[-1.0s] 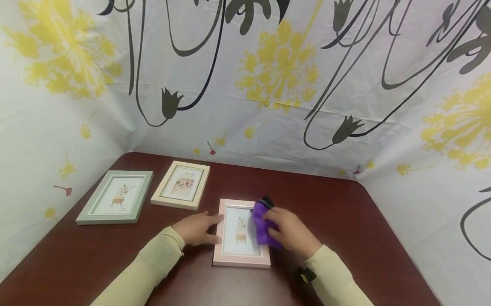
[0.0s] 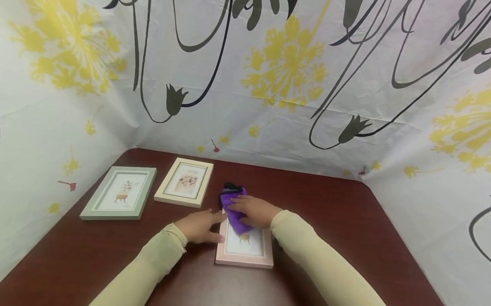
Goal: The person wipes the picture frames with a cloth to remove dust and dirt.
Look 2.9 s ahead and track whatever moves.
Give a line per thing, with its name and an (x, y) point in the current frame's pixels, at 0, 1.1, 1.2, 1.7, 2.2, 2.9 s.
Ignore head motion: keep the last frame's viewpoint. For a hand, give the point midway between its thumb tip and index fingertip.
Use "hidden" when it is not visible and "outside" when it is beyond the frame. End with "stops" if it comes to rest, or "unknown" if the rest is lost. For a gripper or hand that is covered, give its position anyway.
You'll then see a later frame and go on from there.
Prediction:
purple cleaning cloth: (236, 208) (241, 209) (246, 209) (265, 214) (317, 228) (318, 228)
pink picture frame: (245, 232) (245, 232) (245, 232) (245, 232) (245, 231) (243, 212)
right hand: (239, 214) (243, 215) (248, 216) (269, 214) (319, 228) (320, 230)

